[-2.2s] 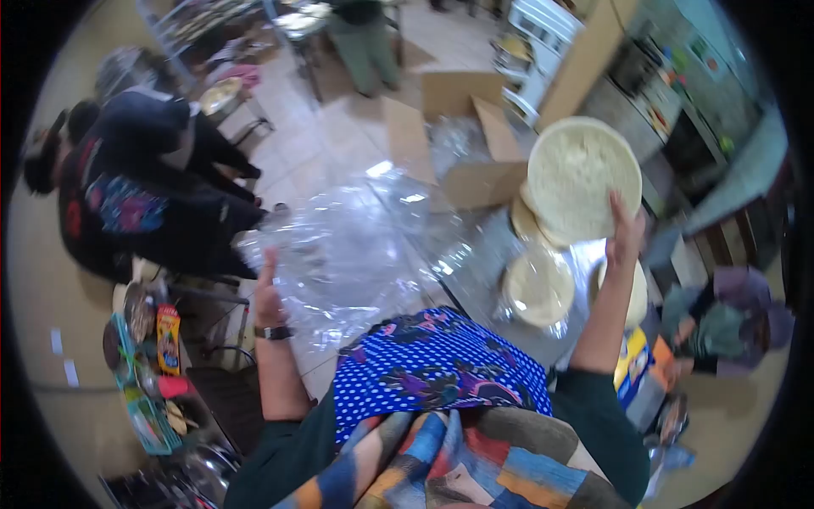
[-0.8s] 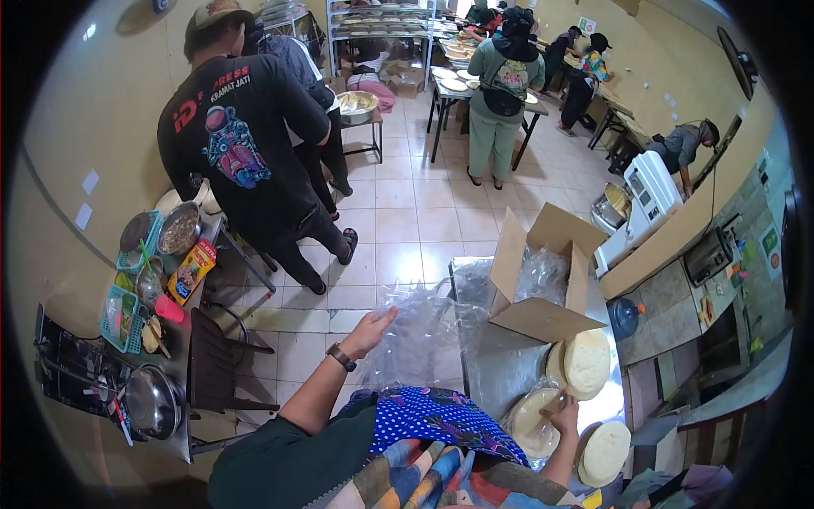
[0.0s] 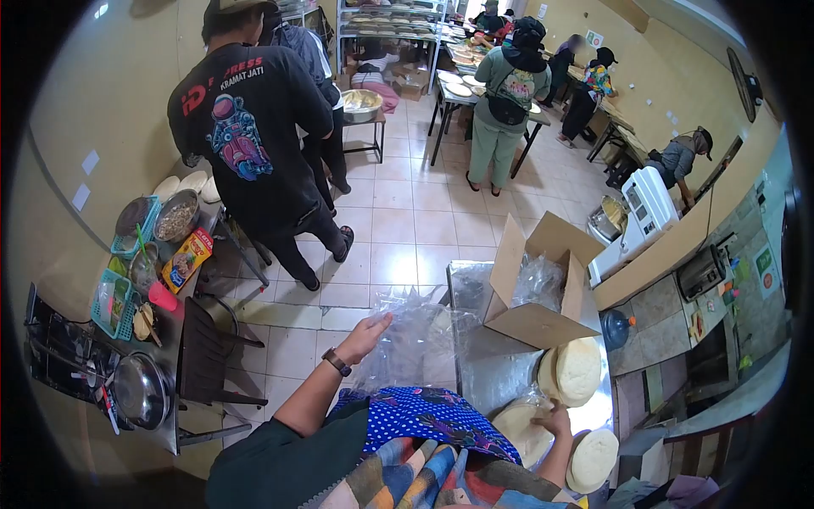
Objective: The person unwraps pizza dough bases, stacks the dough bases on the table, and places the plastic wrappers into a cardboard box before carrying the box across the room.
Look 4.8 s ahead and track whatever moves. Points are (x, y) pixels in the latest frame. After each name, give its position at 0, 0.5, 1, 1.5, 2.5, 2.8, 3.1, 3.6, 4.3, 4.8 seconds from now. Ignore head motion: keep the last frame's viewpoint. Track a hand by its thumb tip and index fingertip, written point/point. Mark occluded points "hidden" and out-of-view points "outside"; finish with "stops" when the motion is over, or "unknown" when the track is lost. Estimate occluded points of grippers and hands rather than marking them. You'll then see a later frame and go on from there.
round pizza dough base: (523, 431) (533, 404) (407, 308) (408, 347) (404, 302) (409, 317) (403, 308) (413, 328) (424, 333) (420, 332)
bunch of clear plastic wrappers: (410, 341) (414, 340) (429, 307) (396, 340) (399, 341) (400, 345) (402, 341) (405, 349) stops
left hand: (391, 316)/(393, 317) (395, 314)/(395, 316) (367, 295)/(393, 291) (372, 312)/(398, 310) (371, 308)/(383, 303) (379, 318)/(380, 300) (377, 318)/(376, 295) (386, 335)/(386, 306) (399, 336)/(401, 311) (394, 334)/(398, 308)
right hand: (533, 423)/(555, 400) (544, 400)/(554, 388) (433, 379)/(419, 362) (438, 330)/(452, 311) (445, 352)/(447, 335) (449, 362)/(453, 362) (483, 330)/(499, 316) (492, 329)/(495, 330) (469, 342)/(473, 338) (463, 350)/(468, 336)

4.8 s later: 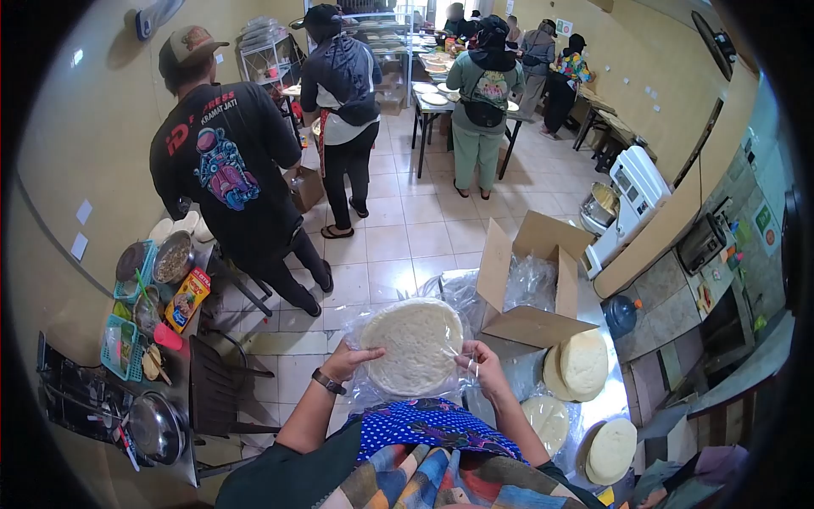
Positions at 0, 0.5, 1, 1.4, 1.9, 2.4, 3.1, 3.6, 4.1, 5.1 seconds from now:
round pizza dough base: (411, 347) (426, 350) (442, 366) (448, 377) (626, 364) (589, 387) stops
round pizza dough base: (544, 425) (544, 425) (544, 425) (544, 425) (544, 425) (545, 425) (460, 339) (374, 343) (365, 336) (385, 336)
bunch of clear plastic wrappers: (401, 363) (410, 362) (412, 363) (430, 360) (435, 355) (407, 355) (397, 359) (370, 364) (363, 360) (385, 356)
left hand: (383, 352)/(385, 327) (396, 355)/(398, 329) (387, 329)/(410, 337) (395, 326)/(416, 335) (377, 318)/(400, 325) (364, 321)/(371, 327) (370, 322)/(386, 330) (332, 338)/(351, 330) (324, 341)/(338, 332) (335, 345)/(345, 334)
right hand: (457, 360)/(460, 346) (460, 359)/(464, 337) (477, 375)/(482, 359) (481, 386)/(486, 367) (635, 385)/(642, 381) (551, 418)/(574, 413) (462, 386)/(464, 376) (404, 400)/(397, 395) (414, 367)/(422, 350) (435, 345)/(454, 326)

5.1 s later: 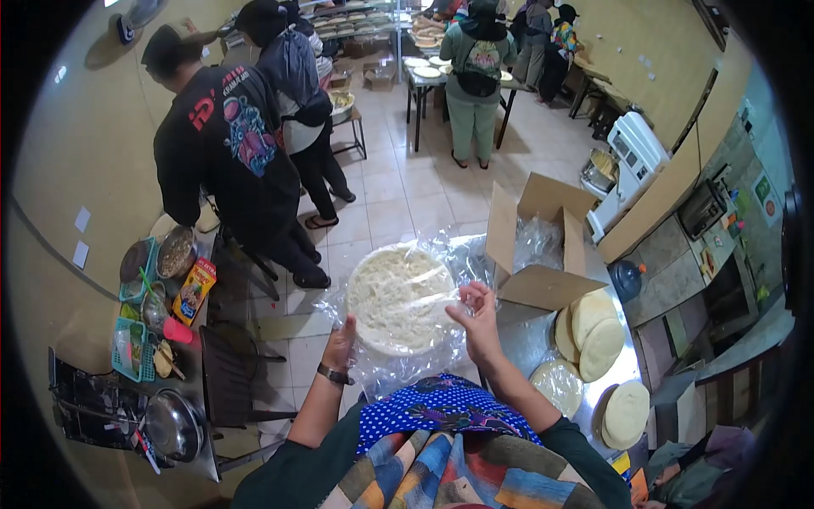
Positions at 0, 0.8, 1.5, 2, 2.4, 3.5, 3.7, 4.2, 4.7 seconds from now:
round pizza dough base: (402, 300) (415, 335) (419, 320) (416, 317) (421, 317) (420, 328) (421, 333) (431, 342) (460, 338)
bunch of clear plastic wrappers: (401, 324) (405, 335) (408, 327) (402, 322) (407, 319) (410, 327) (411, 329) (420, 329) (419, 322)
left hand: (350, 317)/(358, 305) (371, 309)/(387, 307) (371, 304)/(389, 302) (359, 302)/(372, 295) (371, 303)/(374, 292) (379, 312)/(382, 297) (380, 316)/(386, 304) (388, 324)/(397, 315) (375, 305)/(401, 310)
right hand: (452, 307)/(469, 287) (440, 292)/(441, 283) (472, 289)/(491, 258) (472, 310)/(477, 303) (480, 322)/(482, 317) (464, 334)/(484, 295) (463, 331)/(472, 309) (453, 344)/(454, 323) (481, 342)/(484, 322)

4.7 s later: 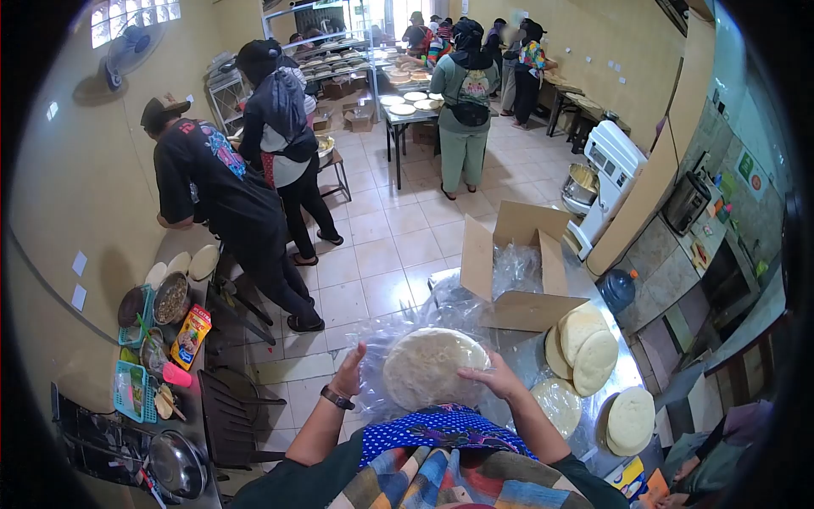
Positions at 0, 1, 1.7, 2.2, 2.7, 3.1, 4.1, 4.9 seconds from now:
round pizza dough base: (436, 369) (591, 346) (591, 353) stops
round pizza dough base: (556, 407) (556, 407) (567, 401) (389, 337) (398, 370) (399, 332) (399, 351) (390, 345)
bunch of clear plastic wrappers: (401, 356) (404, 340) (399, 345) (402, 333) (411, 374) (393, 352) (401, 360) (385, 347)
left hand: (357, 343)/(383, 346) (361, 321)/(365, 323) (366, 325)/(369, 327) (366, 330)/(387, 324) (376, 346)/(395, 341) (339, 331)/(365, 325) (350, 334)/(373, 334) (342, 335)/(352, 326)
right hand: (460, 371)/(463, 351) (576, 379)/(597, 365) (576, 403)/(580, 383) (407, 393)/(391, 383) (397, 346)/(389, 316) (426, 320)/(439, 305) (473, 316)/(474, 284) (468, 323)/(471, 324)

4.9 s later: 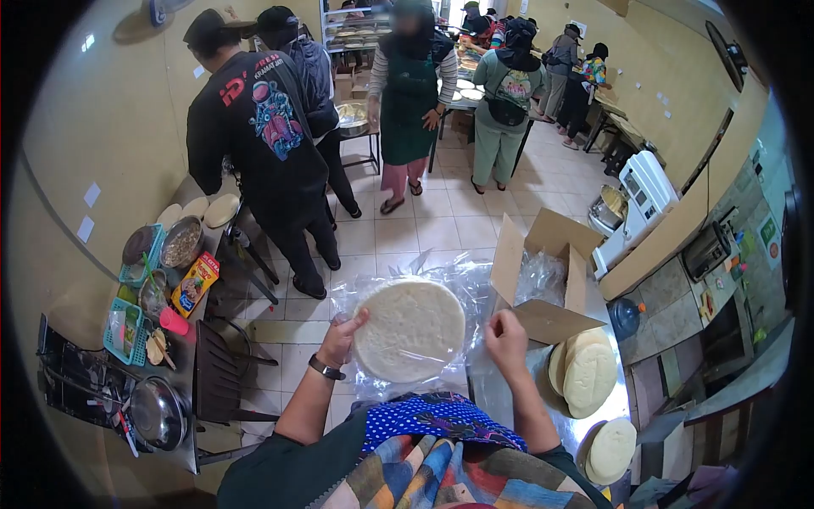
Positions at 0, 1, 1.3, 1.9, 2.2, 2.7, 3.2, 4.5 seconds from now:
round pizza dough base: (408, 331) (429, 353) (447, 364) (566, 375) (578, 426) (545, 445) stops
bunch of clear plastic wrappers: (407, 333) (424, 349) (442, 351) (442, 351) (392, 306) (381, 181) (546, 246) (549, 267)
left hand: (365, 313)/(375, 306) (399, 327)/(405, 313) (421, 339)/(432, 329) (413, 316)/(432, 326) (352, 286)/(369, 290) (396, 230)/(386, 200) (562, 291)/(581, 280) (535, 313)/(546, 320)
right hand: (493, 324)/(496, 325) (477, 367)/(485, 349) (476, 375)/(488, 345) (591, 396)/(597, 386) (572, 446)/(591, 433) (584, 385)/(591, 380) (570, 278)/(578, 272) (511, 501)/(516, 508)

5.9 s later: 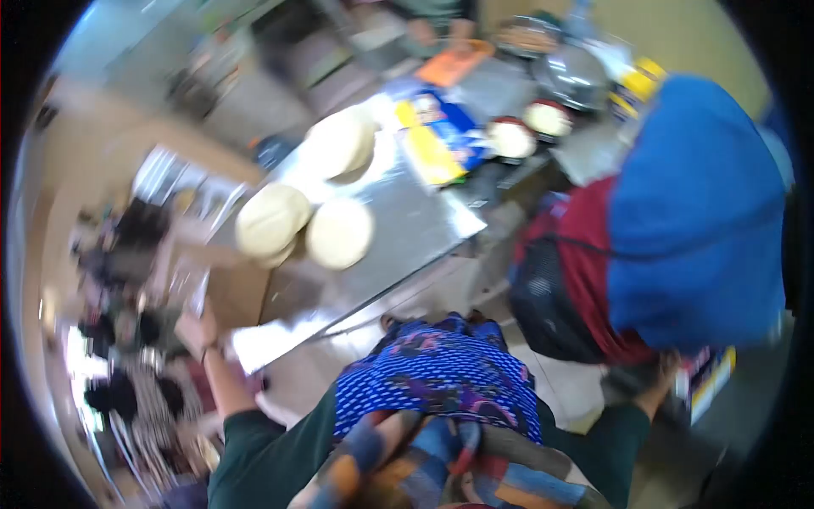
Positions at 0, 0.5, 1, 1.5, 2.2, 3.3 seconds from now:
bunch of clear plastic wrappers: (188, 286) (188, 286) (188, 286) (210, 293) (221, 269) (162, 409)
open cardboard box: (210, 286) (210, 286) (210, 286) (213, 287) (224, 272) (163, 405)
left hand: (229, 286)/(213, 277) (238, 347)/(217, 350) (331, 415)/(332, 413) (322, 437)/(329, 436) (320, 448)/(328, 448) (240, 440)/(244, 437)
right hand: (673, 352)/(675, 342) (534, 277)/(532, 264) (268, 322)/(255, 316) (226, 306)/(224, 297) (197, 260)/(197, 249) (150, 387)/(150, 385)

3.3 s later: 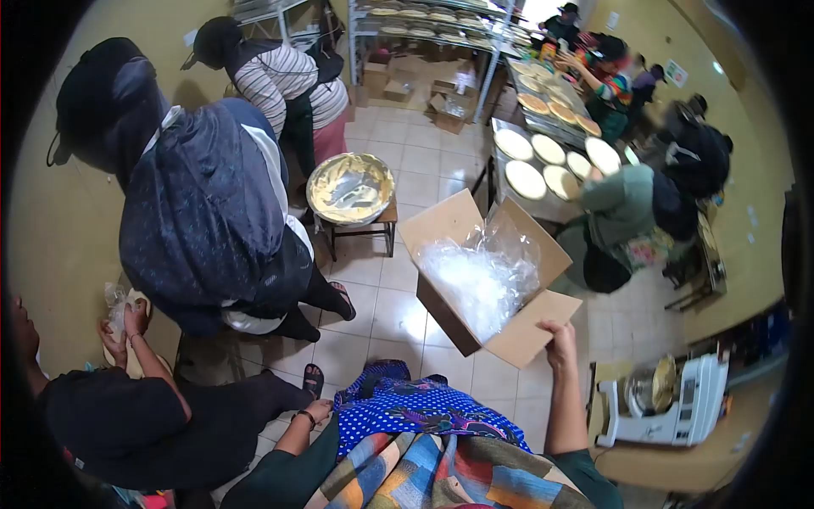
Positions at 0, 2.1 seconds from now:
bunch of clear plastic wrappers: (477, 276) (449, 60)
open cardboard box: (483, 274) (450, 65)
left hand: (334, 402)/(336, 405) (385, 115)/(381, 117)
right hand: (543, 321)/(546, 311) (460, 68)/(461, 69)

